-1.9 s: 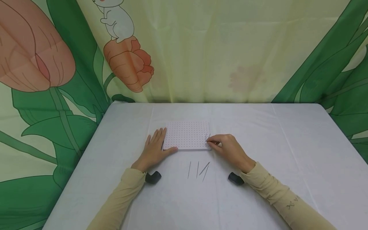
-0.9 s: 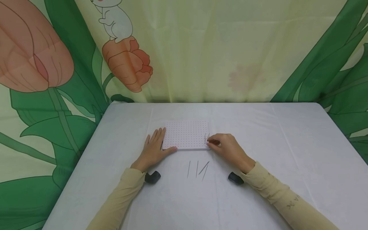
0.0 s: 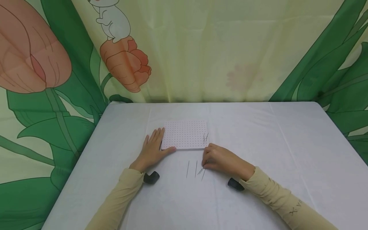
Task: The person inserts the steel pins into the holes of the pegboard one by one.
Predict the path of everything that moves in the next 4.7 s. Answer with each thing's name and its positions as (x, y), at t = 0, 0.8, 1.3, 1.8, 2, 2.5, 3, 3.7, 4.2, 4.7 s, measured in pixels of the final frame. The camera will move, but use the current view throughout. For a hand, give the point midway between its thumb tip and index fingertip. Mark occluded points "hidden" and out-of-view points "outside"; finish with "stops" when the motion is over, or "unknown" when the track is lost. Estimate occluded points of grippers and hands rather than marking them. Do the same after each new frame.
steel pin: (201, 170) (202, 170) (202, 169) (202, 167) (203, 167) (204, 164) (207, 157) (209, 144) (208, 141) (207, 141)
right hand: (205, 168) (207, 166) (208, 166) (209, 167) (208, 166) (206, 166) (207, 159) (212, 147) (212, 143) (211, 143)

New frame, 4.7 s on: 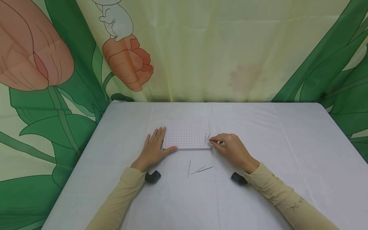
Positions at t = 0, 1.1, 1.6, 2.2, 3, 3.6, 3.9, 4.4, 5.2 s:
steel pin: (198, 170) (198, 170) (198, 170) (198, 170) (198, 171) (198, 172) (198, 171) (198, 169) (202, 163)
right hand: (213, 143) (213, 145) (211, 150) (204, 162) (202, 174) (205, 172) (205, 171) (203, 168) (202, 166)

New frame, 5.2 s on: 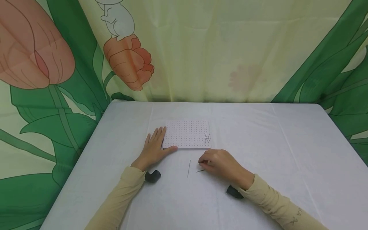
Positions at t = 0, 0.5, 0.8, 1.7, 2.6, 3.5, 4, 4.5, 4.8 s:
steel pin: (202, 162) (206, 155) (209, 148) (208, 144) stops
right hand: (202, 165) (208, 157) (210, 151) (209, 146) (209, 146) (205, 162) (207, 170) (208, 168) (210, 168)

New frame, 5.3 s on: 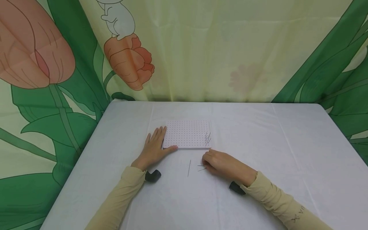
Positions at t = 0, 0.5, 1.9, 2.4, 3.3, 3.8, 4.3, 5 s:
steel pin: (204, 166) (205, 159) (211, 143) stops
right hand: (208, 166) (207, 162) (213, 145) (212, 145) (210, 154) (205, 166) (205, 172) (207, 169)

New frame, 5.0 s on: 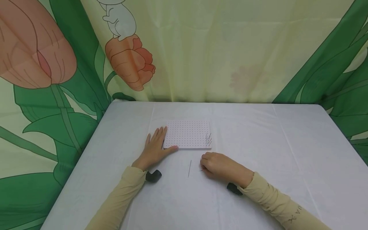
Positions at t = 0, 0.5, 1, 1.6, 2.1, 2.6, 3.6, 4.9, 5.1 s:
steel pin: (203, 169) (203, 168) (203, 168) (204, 167) (205, 163) (204, 156) (204, 142) stops
right hand: (208, 169) (207, 167) (209, 169) (212, 167) (209, 164) (206, 158) (206, 145) (206, 146) (206, 149)

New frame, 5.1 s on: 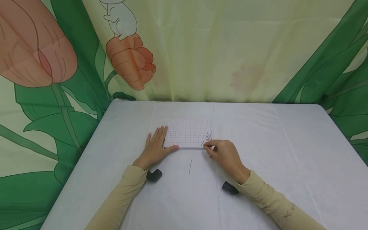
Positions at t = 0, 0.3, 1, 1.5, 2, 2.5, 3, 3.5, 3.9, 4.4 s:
steel pin: (190, 167) (190, 167) (190, 169) (189, 169) (190, 170) (192, 165) (195, 160) (202, 152) (207, 145) (207, 143)
right hand: (207, 148) (201, 154) (194, 172) (192, 170) (195, 167) (195, 163) (196, 163) (203, 154) (209, 148) (209, 145)

